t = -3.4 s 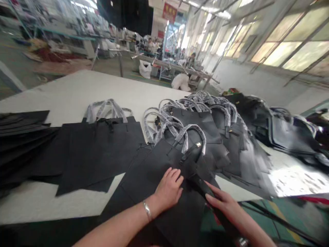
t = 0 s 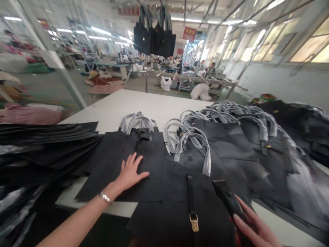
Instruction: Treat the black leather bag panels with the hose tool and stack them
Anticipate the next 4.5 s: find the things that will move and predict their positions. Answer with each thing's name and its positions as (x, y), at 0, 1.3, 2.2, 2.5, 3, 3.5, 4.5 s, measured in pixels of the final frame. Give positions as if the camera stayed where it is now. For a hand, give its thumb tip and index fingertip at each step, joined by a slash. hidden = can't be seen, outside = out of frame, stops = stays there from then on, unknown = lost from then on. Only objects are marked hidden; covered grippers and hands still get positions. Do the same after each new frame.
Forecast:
black hose tool: hidden (226, 217) (221, 239) (217, 236) (236, 231) (223, 242) (214, 212)
black leather bag panel with handles: (129, 168) (126, 157) stops
black leather bag panel with handles: (193, 214) (194, 214) (194, 219) (193, 219) (193, 219) (193, 222) (189, 219)
left hand: (145, 168)/(140, 154) (199, 217)/(189, 197) (200, 232)/(188, 207) (200, 232)/(187, 209) (197, 212)/(191, 210) (197, 206)/(196, 214) (183, 182)/(185, 179)

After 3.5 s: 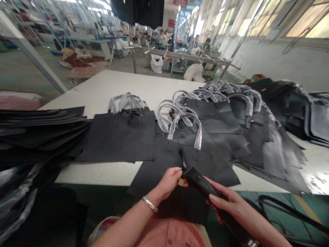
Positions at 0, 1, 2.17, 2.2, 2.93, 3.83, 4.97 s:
black hose tool: (207, 191) (201, 172) (192, 163) (191, 163) (173, 135) (243, 213) hidden
black leather bag panel with handles: (184, 183) (180, 180) (182, 179) (182, 179) (178, 177) (181, 162) (212, 156)
left hand: (187, 170)/(187, 177) (175, 153)/(178, 151) (196, 180)/(192, 166) (196, 180)/(193, 167) (194, 178)/(194, 166) (191, 162)/(193, 154) (182, 97)/(191, 116)
right hand: (207, 192)/(200, 176) (194, 167)/(193, 157) (185, 159)/(184, 153) (184, 160)/(183, 154) (165, 129)/(166, 123) (239, 203)/(233, 192) unknown

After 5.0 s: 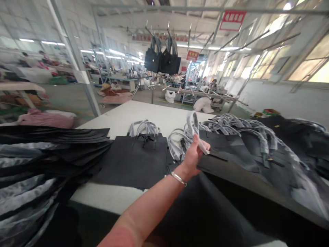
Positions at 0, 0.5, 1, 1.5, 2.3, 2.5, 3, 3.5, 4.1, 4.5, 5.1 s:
black hose tool: hidden (283, 243) (215, 198) (212, 185) (222, 188) (214, 174) (198, 184) (199, 193) (180, 195) (178, 196) (163, 198)
black leather bag panel with handles: (226, 196) (198, 215) (193, 218) (189, 211) (191, 211) (189, 209) (188, 216) (187, 218) (185, 223) stops
left hand: (196, 135)/(203, 151) (171, 166)/(169, 162) (200, 225)/(200, 208) (199, 221)/(199, 206) (198, 221)/(198, 206) (197, 222)/(198, 211) (195, 226)/(196, 224) (179, 208)/(183, 207) (180, 223)/(183, 213) (180, 223)/(182, 214) (181, 226)/(183, 221)

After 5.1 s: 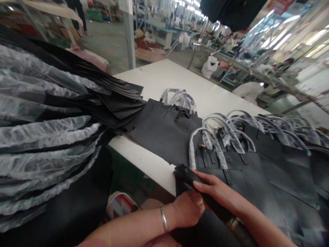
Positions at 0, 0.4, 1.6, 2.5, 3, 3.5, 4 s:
black hose tool: (199, 188) (192, 181) (206, 195) (196, 186) (219, 188) (207, 197) (199, 176)
black leather bag panel with handles: (211, 216) hidden (216, 217) (211, 214) (214, 210) (216, 213) (213, 207)
right hand: (192, 183)/(186, 173) (190, 177)/(186, 166) (198, 193)/(193, 178) (189, 182)/(184, 171) (221, 193)/(216, 176) (207, 200)/(200, 182) (195, 173)/(191, 159)

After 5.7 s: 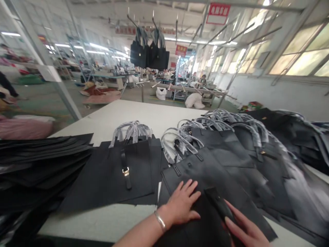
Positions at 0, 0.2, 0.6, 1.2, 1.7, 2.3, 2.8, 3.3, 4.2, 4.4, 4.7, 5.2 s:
black hose tool: (222, 210) (217, 198) (207, 190) (216, 176) (218, 175) (231, 165) (207, 191) (197, 202) (189, 212) (187, 210) (189, 209) (187, 207)
black leather bag panel with handles: (206, 199) (200, 206) (196, 212) (195, 210) (196, 206) (199, 201) (205, 212) (205, 216) (209, 212) (209, 210) (209, 208) (210, 213)
left hand: (201, 216)/(202, 193) (203, 236)/(205, 215) (200, 245)/(205, 224) (199, 244)/(203, 223) (198, 242)/(202, 224) (196, 231)/(202, 223) outside/(211, 231) outside/(211, 233) (167, 190)/(166, 193) (167, 191)/(164, 197) (169, 192)/(167, 196) (164, 176)/(166, 180)
right hand: (224, 216)/(220, 201) (211, 195)/(209, 184) (198, 184)/(196, 177) (205, 164)/(204, 161) (210, 163)/(210, 161) (221, 156)/(219, 155) (199, 185)/(195, 178) (187, 197)/(183, 191) (186, 214)/(184, 199) (185, 213)/(183, 199) (186, 212)/(184, 199) (187, 210)/(184, 196)

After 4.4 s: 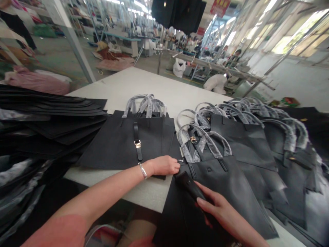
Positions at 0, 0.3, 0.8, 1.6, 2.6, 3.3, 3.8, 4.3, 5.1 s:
black hose tool: (197, 194) (198, 193) (196, 191) (197, 182) (207, 182) (208, 191) (205, 186) (197, 176) (200, 180)
black leather bag panel with handles: (218, 199) (218, 197) (218, 202) (215, 201) (231, 194) (235, 198) (234, 197) (230, 194) (231, 196)
left hand: (176, 171)/(172, 175) (178, 172)/(175, 175) (175, 156)/(176, 160) (179, 197)/(182, 194) (182, 170)/(183, 170) (181, 155)/(181, 158) (184, 188)/(182, 188) (183, 189)/(181, 190) (181, 190)/(179, 191)
right hand: (196, 197)/(192, 182) (196, 196)/(192, 182) (197, 194)/(193, 180) (188, 176)/(183, 171) (206, 184)/(206, 171) (209, 193)/(206, 179) (200, 181)/(195, 170) (191, 170)/(188, 163) (194, 175)/(189, 167)

